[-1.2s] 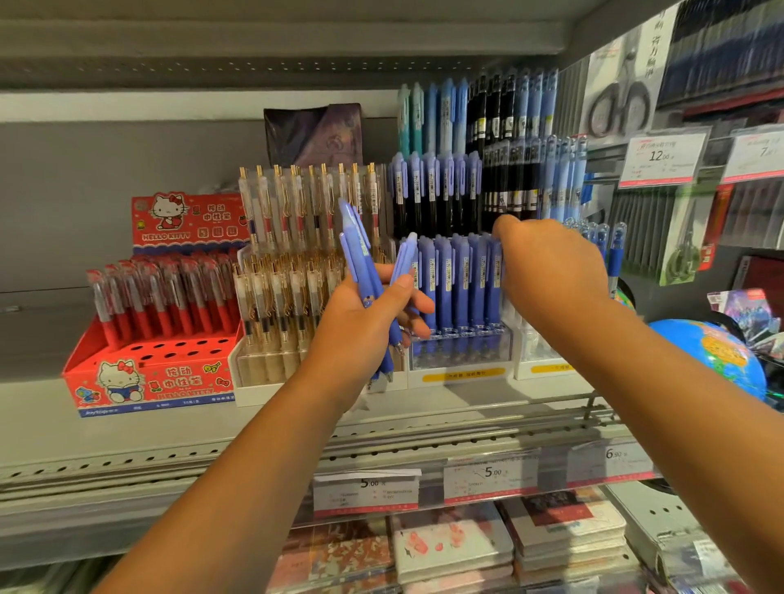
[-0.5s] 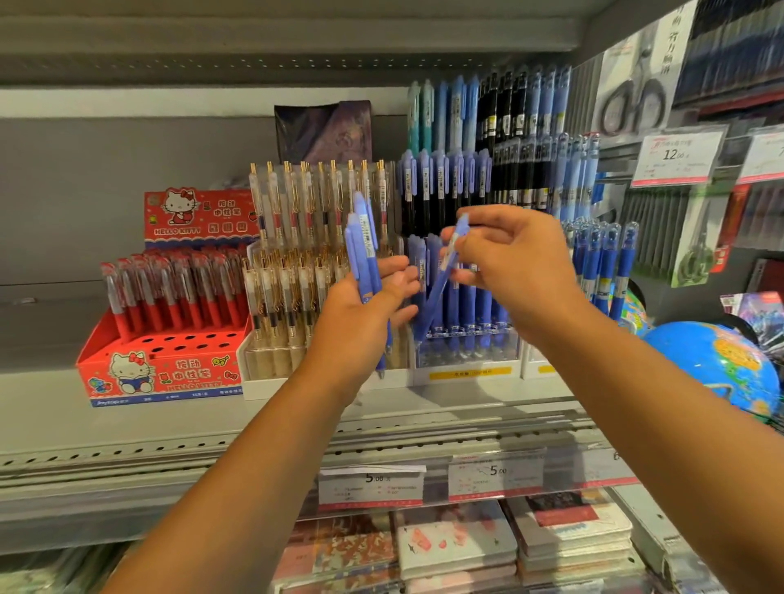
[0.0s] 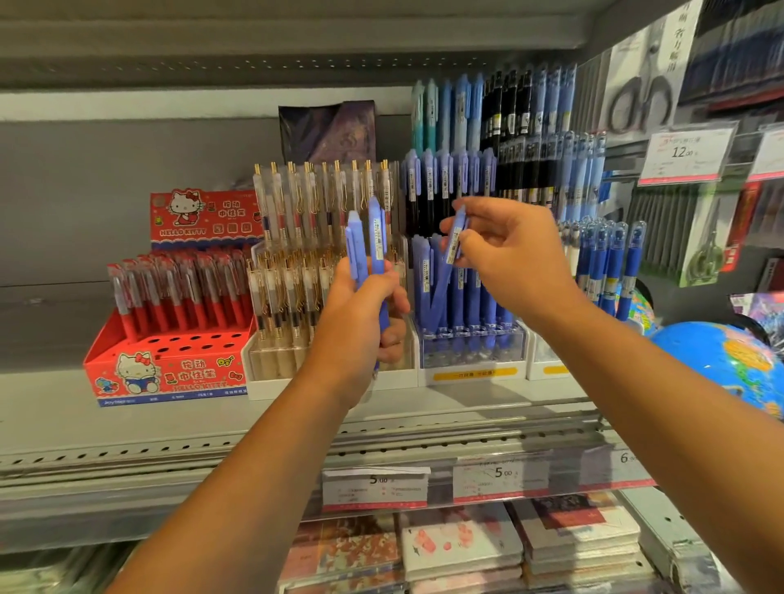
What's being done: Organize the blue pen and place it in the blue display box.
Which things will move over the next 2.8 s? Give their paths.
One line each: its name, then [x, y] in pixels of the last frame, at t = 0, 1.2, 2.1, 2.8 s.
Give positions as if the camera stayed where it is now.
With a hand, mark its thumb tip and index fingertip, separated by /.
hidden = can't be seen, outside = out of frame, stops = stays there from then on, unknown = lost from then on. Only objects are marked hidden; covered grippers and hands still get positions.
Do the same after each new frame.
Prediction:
blue retractable pen: [380, 267] [466, 275] hidden hidden
blue retractable pen: [360, 276] [366, 277] [453, 275] [444, 292]
left hand: [394, 271]/[392, 271] [397, 256]/[384, 277] [478, 273]/[451, 264] [447, 309]/[445, 218]
right hand: [466, 230]/[456, 200] [476, 227]/[483, 200] [450, 227]/[462, 206] [458, 262]/[467, 242]

